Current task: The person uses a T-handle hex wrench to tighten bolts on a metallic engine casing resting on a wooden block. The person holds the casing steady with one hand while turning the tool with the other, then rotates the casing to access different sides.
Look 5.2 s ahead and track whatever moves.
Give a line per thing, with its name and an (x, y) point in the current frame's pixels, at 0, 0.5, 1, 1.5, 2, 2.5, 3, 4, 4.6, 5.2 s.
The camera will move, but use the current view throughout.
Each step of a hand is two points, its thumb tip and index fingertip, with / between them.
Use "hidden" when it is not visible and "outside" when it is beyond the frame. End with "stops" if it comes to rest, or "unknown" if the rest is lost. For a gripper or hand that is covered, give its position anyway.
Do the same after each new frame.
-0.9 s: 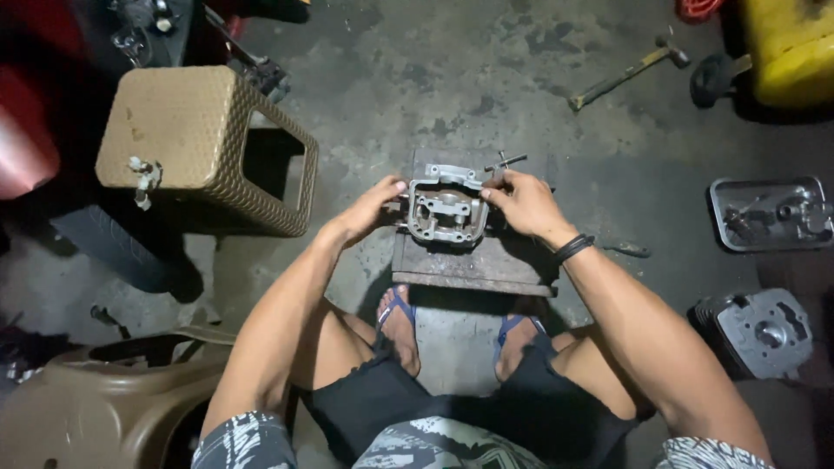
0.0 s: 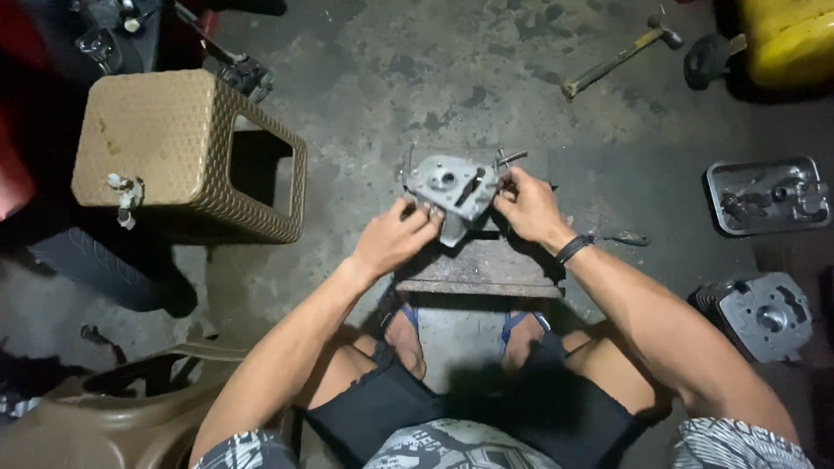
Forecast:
silver metal engine casing (cylinder head): (451, 193) (421, 154) (380, 196) (447, 193) (452, 191) (454, 188) (460, 197) (481, 204) (471, 208) (469, 212)
left hand: (427, 227)/(437, 217) (401, 199)/(371, 173) (350, 200)/(340, 195) (405, 202)/(400, 183) (415, 205)/(406, 185) (421, 202)/(413, 178) (426, 204)/(413, 201) (449, 238)/(436, 241) (428, 212)/(432, 228) (424, 205)/(426, 221)
right hand: (497, 201)/(499, 189) (493, 161)/(491, 155) (554, 144)/(559, 133) (501, 198)/(496, 195) (506, 200)/(511, 183) (509, 192)/(509, 185) (500, 189)/(486, 201) (520, 169)/(520, 199) (519, 181)/(510, 207) (504, 187)/(493, 209)

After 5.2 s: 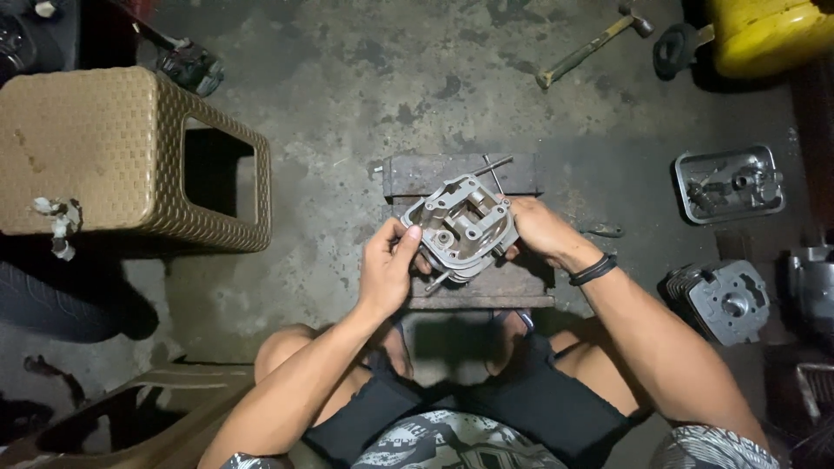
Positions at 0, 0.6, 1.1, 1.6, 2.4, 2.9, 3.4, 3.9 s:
silver metal engine casing (cylinder head): (460, 229) (446, 217) (439, 229) (447, 227) (449, 234) (455, 234) (454, 230) (452, 227)
left hand: (414, 228)/(417, 244) (391, 220)/(394, 234) (389, 230)/(400, 226) (401, 223)/(408, 237) (414, 239)/(403, 240) (412, 247)/(403, 243) (402, 240)/(402, 236) (404, 234)/(409, 226)
right hand: (494, 199)/(483, 222) (500, 210)/(496, 206) (494, 230)/(498, 225) (501, 223)/(497, 224) (474, 238)/(470, 229) (485, 225)/(489, 218) (505, 222)/(505, 208) (504, 222)/(502, 208)

